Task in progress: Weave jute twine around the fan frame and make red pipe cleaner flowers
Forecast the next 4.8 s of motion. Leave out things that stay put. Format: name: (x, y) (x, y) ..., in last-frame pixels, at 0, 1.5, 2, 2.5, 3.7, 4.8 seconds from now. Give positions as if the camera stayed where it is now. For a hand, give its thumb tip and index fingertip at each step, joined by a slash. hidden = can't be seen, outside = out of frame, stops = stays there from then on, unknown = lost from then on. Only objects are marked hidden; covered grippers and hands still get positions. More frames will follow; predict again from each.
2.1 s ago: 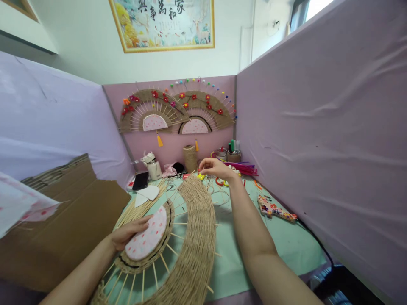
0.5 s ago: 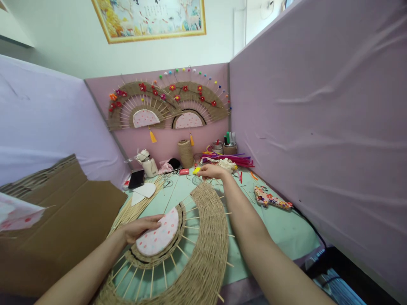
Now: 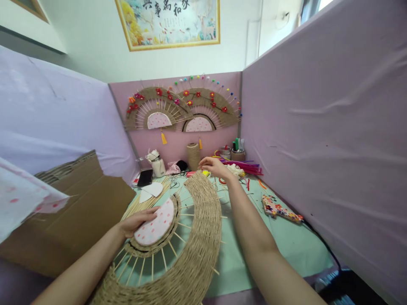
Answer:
jute-woven fan frame with pink dotted centre: (186, 246) (196, 245) (200, 244) (200, 243) (200, 245) (197, 249)
loose strand of jute twine: (202, 169) hidden (204, 181) (204, 180) (199, 177) (205, 183)
left hand: (158, 216)/(162, 206) (171, 202)/(173, 203) (190, 173)/(188, 177) (186, 170)/(186, 174) (190, 172)/(189, 175) (188, 177)/(188, 179)

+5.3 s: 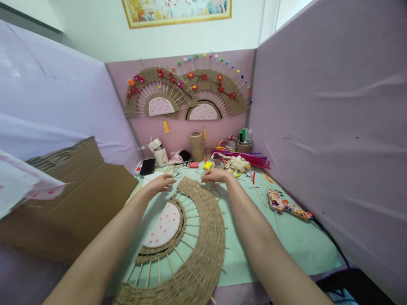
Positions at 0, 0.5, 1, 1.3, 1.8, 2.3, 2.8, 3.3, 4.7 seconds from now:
jute-woven fan frame with pink dotted centre: (196, 242) (195, 243) (192, 224) (191, 221) (194, 213) (191, 211) (187, 208) (185, 205) (185, 186)
loose strand of jute twine: (204, 180) (205, 182) (203, 164) (199, 161) (204, 153) (200, 154) (198, 153) (198, 153) (195, 152)
left hand: (177, 180)/(175, 179) (172, 210)/(169, 207) (162, 199)/(163, 193) (159, 197)/(160, 191) (159, 190)/(160, 186) (156, 191)/(156, 187) (152, 189)/(151, 186) (149, 188)/(150, 185) (146, 187)/(146, 180)
right hand: (201, 179)/(203, 183) (202, 180)/(204, 184) (201, 158)/(200, 164) (199, 155)/(196, 160) (202, 147)/(201, 153) (198, 151)/(199, 156) (197, 149)/(195, 155) (196, 148)/(194, 155) (194, 148)/(192, 154)

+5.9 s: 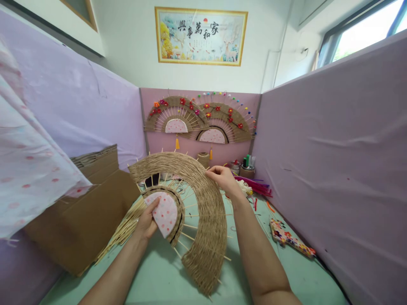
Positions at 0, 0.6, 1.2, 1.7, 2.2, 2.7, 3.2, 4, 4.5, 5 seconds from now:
jute-woven fan frame with pink dotted centre: (192, 197) (189, 194) (189, 185) (201, 188) (194, 185) (190, 182) (187, 180) (191, 181) (195, 173) (189, 174)
loose strand of jute twine: (207, 172) (210, 170) (214, 166) (222, 164) (223, 164) (225, 169) (222, 171) (234, 192) (247, 187) (245, 220)
left hand: (161, 201)/(163, 194) (158, 200)/(160, 194) (159, 194)/(161, 187) (171, 196)/(172, 189) (165, 197)/(166, 189) (162, 197)/(163, 189) (161, 196)/(162, 188) (166, 197)/(168, 190) (173, 189)/(174, 182) (172, 190)/(173, 185)
right hand: (206, 172)/(206, 175) (211, 169)/(208, 172) (216, 166)/(213, 168) (228, 159)/(217, 166) (227, 159)/(220, 166) (225, 165)/(222, 175) (224, 170)/(220, 173) (246, 188)/(233, 190) (256, 184)/(238, 182) (247, 184)/(237, 190)

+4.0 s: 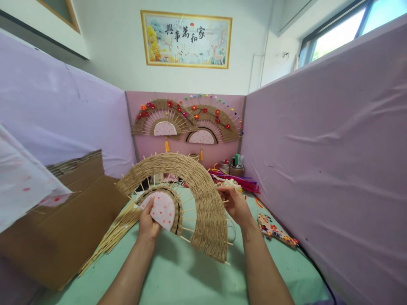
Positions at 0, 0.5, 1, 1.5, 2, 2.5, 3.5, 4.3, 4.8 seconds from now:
jute-woven fan frame with pink dotted centre: (180, 183) (184, 175) (178, 176) (174, 175) (174, 176) (176, 175) (173, 175) (172, 176) (176, 177)
loose strand of jute twine: (220, 191) (232, 185) (231, 217) (229, 212) (227, 226) (227, 228) (222, 230) (220, 231) (221, 235)
left hand: (155, 201)/(157, 193) (162, 192)/(163, 185) (161, 193)/(162, 188) stops
right hand: (231, 186)/(219, 189) (240, 182)/(224, 181) (232, 183)/(224, 189) (230, 196)/(227, 196) (232, 200)/(227, 203) (234, 200)/(225, 197) (229, 214)/(227, 213) (227, 220)/(224, 211) (228, 218)/(228, 213)

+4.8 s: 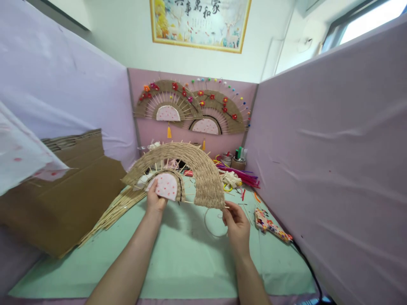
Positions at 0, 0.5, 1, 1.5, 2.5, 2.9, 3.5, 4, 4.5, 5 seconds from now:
jute-woven fan frame with pink dotted centre: (176, 164) (176, 166) (177, 167) (179, 172) (178, 187) (181, 190) stops
loose strand of jute twine: (216, 224) (215, 225) (214, 224) (215, 223) (220, 214) (216, 219) (219, 224) (215, 224) (218, 222) (219, 220)
left hand: (158, 180)/(159, 175) (158, 181)/(159, 175) (159, 181)/(160, 176) (163, 184)/(164, 181) (203, 207)/(208, 212) (213, 216)/(213, 217) (211, 232)/(212, 227) (212, 229)/(212, 228) (212, 232)/(211, 229) (208, 225)/(210, 227)
right hand: (225, 208)/(225, 203) (225, 213)/(223, 209) (225, 213)/(224, 209) (225, 211)/(224, 208) (222, 215)/(219, 215) (219, 222)/(215, 223) (219, 228)/(217, 226) (218, 228)/(214, 227) (218, 226)/(215, 223) (220, 224)/(216, 221)

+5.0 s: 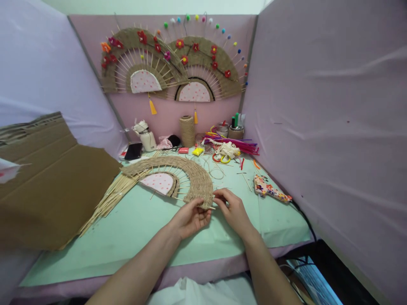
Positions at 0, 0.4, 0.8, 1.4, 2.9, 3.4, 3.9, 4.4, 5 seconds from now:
jute-woven fan frame with pink dotted centre: (174, 171) (172, 172) (171, 172) (172, 173) (169, 148) (170, 148) (170, 151) (169, 164) (165, 172)
loose strand of jute twine: (215, 194) (214, 191) (213, 192) (209, 192) (195, 150) (197, 151) (197, 144) (189, 145) (190, 142)
left hand: (205, 200)/(207, 202) (206, 202)/(207, 202) (198, 198)/(204, 199) (157, 182)/(159, 177) (143, 164)/(149, 155) (141, 164)/(146, 156) (137, 166)/(144, 157) (130, 173)/(137, 163) (127, 176)/(137, 167)
right hand: (216, 198)/(212, 196) (215, 193)/(214, 190) (211, 193)/(212, 193) (208, 192)/(212, 193) (195, 144)/(200, 147) (198, 149)/(199, 150) (197, 142)/(198, 143) (190, 147)/(190, 143) (192, 142)/(192, 142)

